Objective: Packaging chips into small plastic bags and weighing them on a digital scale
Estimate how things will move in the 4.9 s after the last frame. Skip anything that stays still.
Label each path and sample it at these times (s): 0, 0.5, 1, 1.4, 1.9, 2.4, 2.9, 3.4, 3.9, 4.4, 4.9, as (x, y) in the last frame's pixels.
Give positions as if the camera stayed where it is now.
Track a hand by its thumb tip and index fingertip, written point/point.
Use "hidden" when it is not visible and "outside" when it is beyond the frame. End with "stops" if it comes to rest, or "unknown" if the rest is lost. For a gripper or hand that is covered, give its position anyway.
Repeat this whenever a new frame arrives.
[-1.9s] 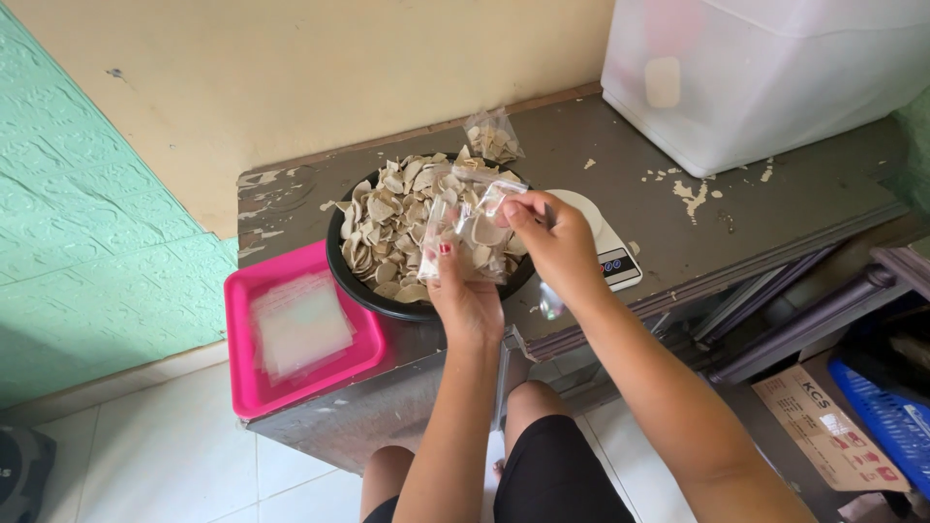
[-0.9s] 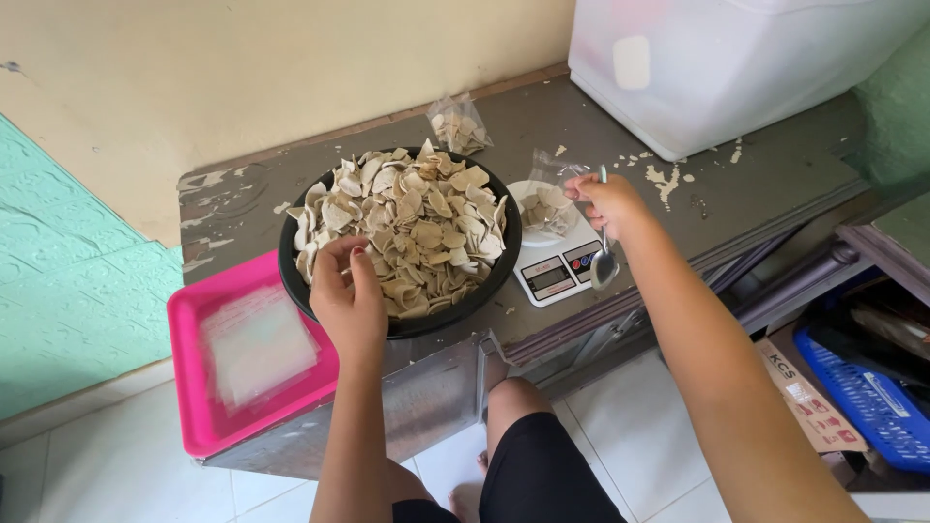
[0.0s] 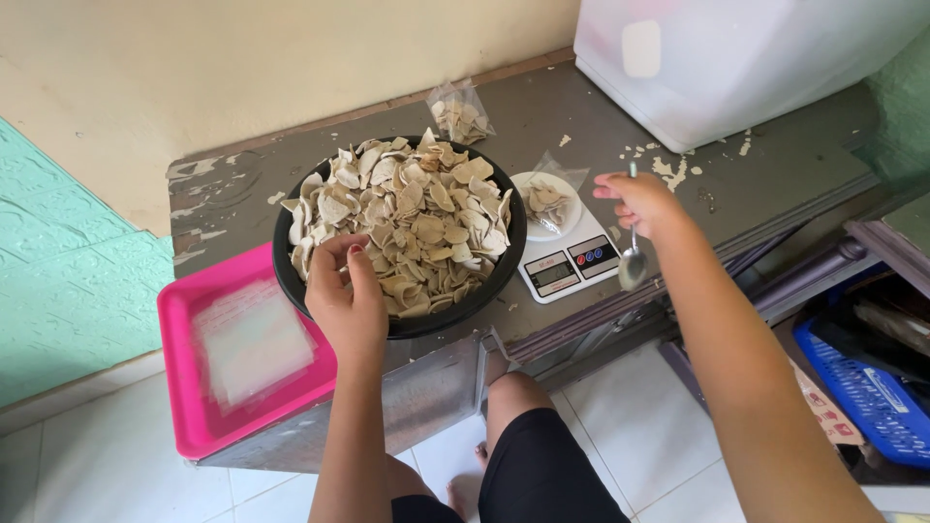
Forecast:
clear plastic bag of chips: (549, 195) (549, 195) (549, 195) (549, 195) (549, 195) (549, 196) (547, 154) (477, 99) (465, 115) (469, 121) (474, 121)
metal spoon: (634, 244) (651, 307) hidden hidden hidden hidden hidden (550, 136) (525, 137) (530, 150) (549, 122)
left hand: (352, 253)/(364, 245) (354, 253)/(366, 246) (352, 254)/(363, 249) (351, 256)/(363, 248) (352, 257)/(364, 249) (357, 255)/(371, 248) (357, 249)/(366, 238) (367, 234)/(373, 235) (368, 244)/(375, 251) (369, 247)/(377, 253) (381, 256)/(387, 248)
right hand: (608, 185)/(599, 184) (622, 234)/(604, 238) (463, 345)/(441, 281) (456, 349)/(445, 294) (527, 275)/(529, 231) (574, 187)/(587, 199) (565, 124)/(562, 138) (502, 73)/(499, 85) (483, 88)/(480, 95) (492, 91)/(482, 97) (523, 36)/(505, 51)

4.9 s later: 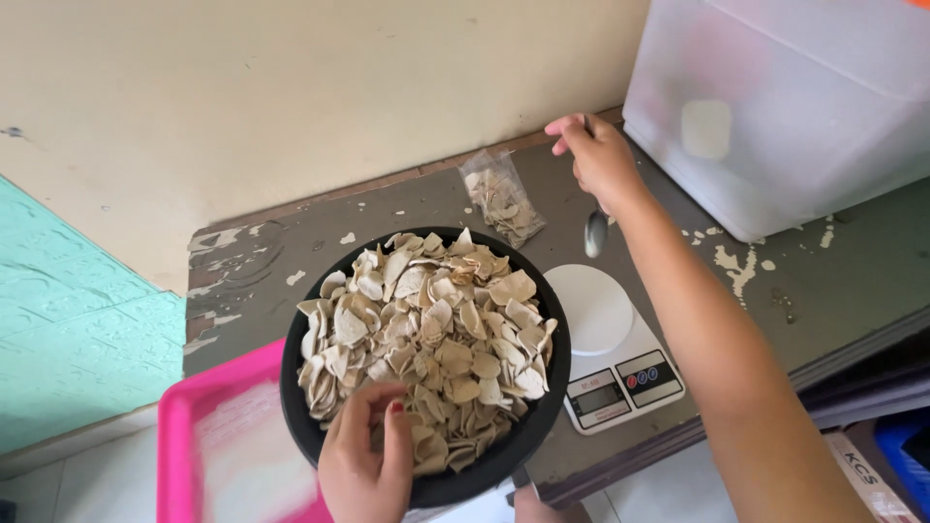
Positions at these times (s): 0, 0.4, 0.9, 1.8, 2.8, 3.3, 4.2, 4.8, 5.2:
clear plastic bag of chips: (510, 208) (510, 208) (510, 212) (503, 207) (487, 225) stops
metal spoon: (597, 218) hidden hidden (566, 250) (521, 261) (474, 297) (511, 367) (497, 363) (492, 366)
clear plastic bag: (253, 458) (253, 458) (253, 458) (253, 458) (253, 458) (253, 458) (253, 458) (257, 441) (228, 452)
left hand: (394, 408)/(402, 391) (391, 412)/(401, 397) (389, 407)/(399, 405) (381, 410)/(392, 407) (406, 405)/(405, 395) (401, 446)/(404, 443) (263, 443)/(225, 436) (248, 452)/(211, 436) (187, 464)/(157, 452)
right hand: (570, 124)/(546, 137) (539, 192)/(539, 205) (531, 195)/(525, 198) (526, 190)/(532, 191) (635, 180)/(571, 199) (533, 342)/(508, 332) (574, 410)/(545, 386) (557, 401)/(528, 386) (557, 398)/(526, 387)

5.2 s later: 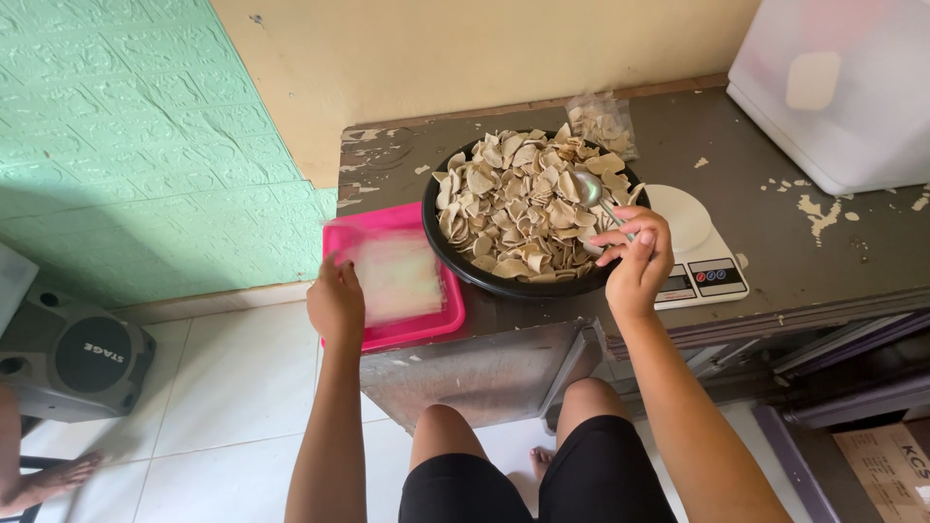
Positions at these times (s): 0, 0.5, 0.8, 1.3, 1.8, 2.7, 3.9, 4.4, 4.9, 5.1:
metal spoon: (607, 209) (606, 210) (612, 200) (606, 182) (599, 163) (603, 158) (658, 152) (631, 133) (639, 134) (642, 134)
clear plastic bag: (381, 264) (364, 228) (421, 240) (505, 221) (545, 199) (552, 189) (550, 181) (527, 164) (515, 170) (511, 170)
left hand: (351, 268)/(331, 255) (354, 231)/(357, 232) (421, 248)/(425, 250) (502, 236)/(502, 230) (537, 194)/(534, 193) (535, 197)/(530, 203) (515, 191)/(484, 161) (499, 181)/(501, 180) (492, 179)/(497, 184) (490, 178)/(495, 188)
right hand: (657, 233)/(629, 234) (659, 236)/(628, 235) (667, 222)/(634, 222) (541, 233)/(538, 213) (559, 191)/(562, 192) (573, 200)/(594, 173) (580, 162)/(590, 200) (543, 168)/(562, 191) (535, 175)/(557, 197) (533, 179)/(553, 195)

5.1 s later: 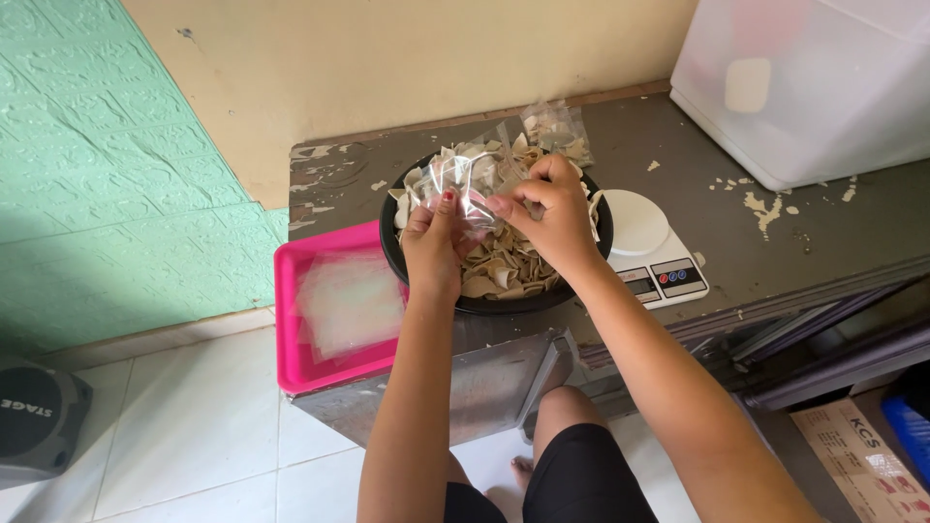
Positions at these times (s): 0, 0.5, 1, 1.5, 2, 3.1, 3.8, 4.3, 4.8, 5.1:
metal spoon: (597, 143) (605, 144) (594, 250) (578, 273) (556, 291) (603, 216) (558, 165) (498, 174) (583, 187) (536, 240)
clear plastic bag: (468, 186) (466, 180) (464, 178) (460, 177) (461, 179) (464, 179) (464, 183) (463, 200) (449, 185) (421, 179)
left hand: (448, 193)/(454, 203) (440, 191)/(446, 201) (441, 195)/(447, 203) (437, 197)/(442, 204) (438, 195)/(442, 207) (438, 196)/(446, 201) (441, 194)/(449, 200) (428, 188)/(451, 186) (409, 197)/(425, 188) (386, 198)/(407, 196)
right hand: (492, 193)/(514, 208) (658, 139)/(623, 136) (655, 198)/(628, 219) (607, 248)/(586, 267) (586, 290)/(568, 299) (675, 209)/(642, 217) (616, 133)/(588, 155) (521, 138)/(498, 154) (652, 148)/(623, 161) (590, 189)/(575, 210)

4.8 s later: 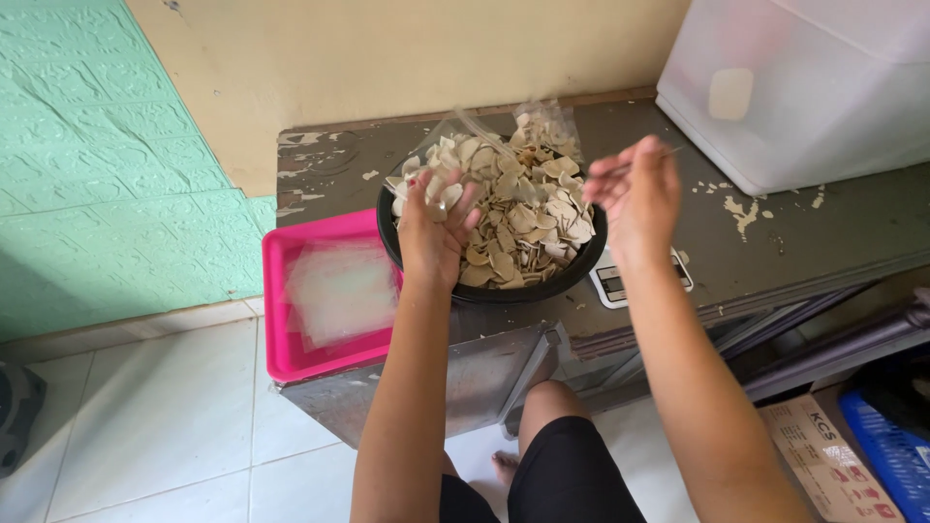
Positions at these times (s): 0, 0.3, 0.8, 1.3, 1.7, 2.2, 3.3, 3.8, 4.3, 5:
metal spoon: (589, 177) (539, 229) (555, 235) (548, 250) (551, 247) (552, 242) (524, 266) (535, 250) (588, 149) (525, 159)
clear plastic bag: (453, 171) (426, 164) (424, 163) (425, 164) (424, 163) (408, 164) (412, 163) (417, 165) (454, 168) (458, 175)
left hand: (414, 181)/(428, 175) (393, 181)/(409, 181) (384, 189)/(403, 186) (385, 187)/(402, 185) (385, 191)/(403, 187) (364, 199)/(383, 192) (368, 196)/(383, 197) (370, 195)/(388, 192) (402, 181)/(434, 170) (408, 181)/(444, 171)
right hand: (657, 141)/(629, 153) (594, 181)/(577, 201) (579, 205)/(571, 221) (572, 211)/(568, 225) (570, 212)/(567, 224) (602, 209)/(592, 221) (545, 259)/(541, 263) (568, 254)/(561, 255) (634, 144)/(630, 145) (559, 145)/(555, 149)

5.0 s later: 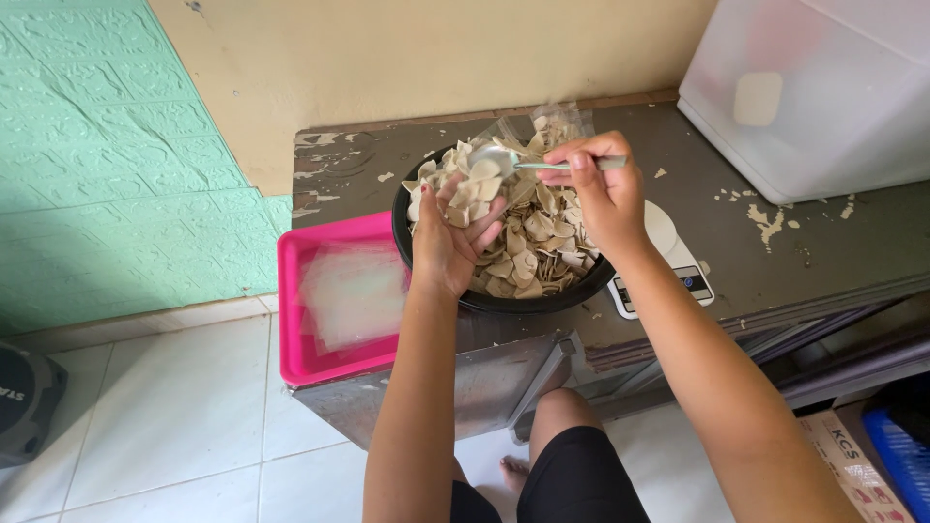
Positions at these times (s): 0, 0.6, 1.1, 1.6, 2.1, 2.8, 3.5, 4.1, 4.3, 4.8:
metal spoon: (543, 166) (548, 131) (565, 255) (567, 270) (537, 275) (532, 275) (538, 268) (602, 165) (590, 156) (539, 180)
clear plastic bag: (474, 180) (463, 174) (429, 169) (436, 169) (439, 169) (434, 167) (434, 168) (473, 179) (475, 180) (481, 183)
left hand: (423, 185)/(460, 175) (410, 185)/(444, 172) (413, 190)/(399, 176) (411, 186)/(405, 173) (412, 186)/(408, 173) (410, 187)/(406, 172) (408, 189)/(404, 173) (435, 182)/(453, 168) (438, 180)/(463, 168) (442, 178)/(471, 172)
right hand: (579, 152)/(575, 156) (590, 152)/(578, 150) (613, 207)/(599, 226) (612, 238)/(602, 250) (566, 275)/(559, 279) (539, 283)/(534, 289) (560, 284)/(550, 285) (658, 181)/(647, 178) (639, 167)/(631, 166) (570, 183)/(565, 191)

